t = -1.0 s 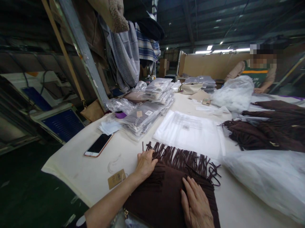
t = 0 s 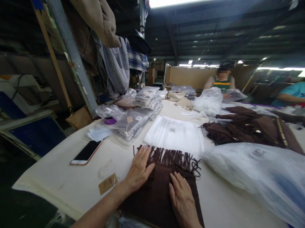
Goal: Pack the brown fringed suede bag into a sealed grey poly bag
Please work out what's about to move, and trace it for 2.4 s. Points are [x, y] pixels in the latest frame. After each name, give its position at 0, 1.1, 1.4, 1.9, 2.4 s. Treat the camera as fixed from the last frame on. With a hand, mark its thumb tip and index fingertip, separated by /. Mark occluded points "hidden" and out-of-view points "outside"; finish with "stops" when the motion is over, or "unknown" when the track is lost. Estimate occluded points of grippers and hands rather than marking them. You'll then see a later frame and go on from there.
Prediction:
brown fringed suede bag: [161, 190] [163, 192] [165, 187] [167, 173] [166, 169]
left hand: [154, 168]/[155, 156] [139, 161]/[138, 154] [139, 155]/[138, 163] [150, 153]/[152, 161] [162, 149]/[167, 156]
right hand: [170, 187]/[170, 175] [201, 186]/[200, 178] [204, 178]/[205, 186] [190, 166]/[184, 168] [178, 154]/[170, 157]

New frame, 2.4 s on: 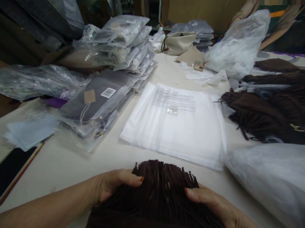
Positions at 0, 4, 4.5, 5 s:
brown fringed suede bag: [157, 206] [164, 192] [168, 189] [170, 183]
left hand: [145, 183]/[160, 190] outside outside outside

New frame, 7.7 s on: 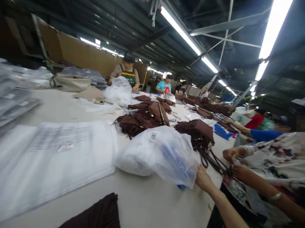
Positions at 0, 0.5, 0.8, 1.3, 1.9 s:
translucent poly bag with barcode: [57, 161] [57, 161] [52, 156] [58, 156] [60, 156]

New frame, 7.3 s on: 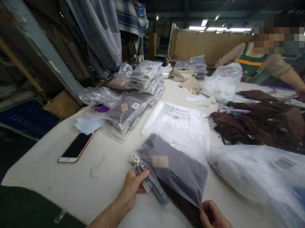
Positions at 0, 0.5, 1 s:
brown fringed suede bag: [174, 174] [177, 169] [175, 168]

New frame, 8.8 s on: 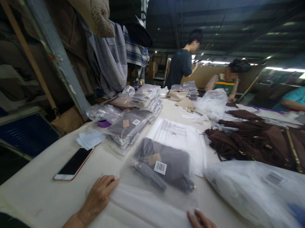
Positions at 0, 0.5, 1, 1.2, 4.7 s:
brown fringed suede bag: [163, 163] [158, 164] [149, 173] [147, 171] hidden
translucent poly bag with barcode: [157, 177] [149, 176] [137, 178] [137, 173] hidden
large white plastic sack: [260, 190] [260, 190] [260, 190] [260, 190] [296, 205]
left hand: [104, 188]/[119, 182] [102, 187]/[109, 183] [102, 180]/[108, 179] [99, 160]/[103, 161] [264, 169]/[240, 149]

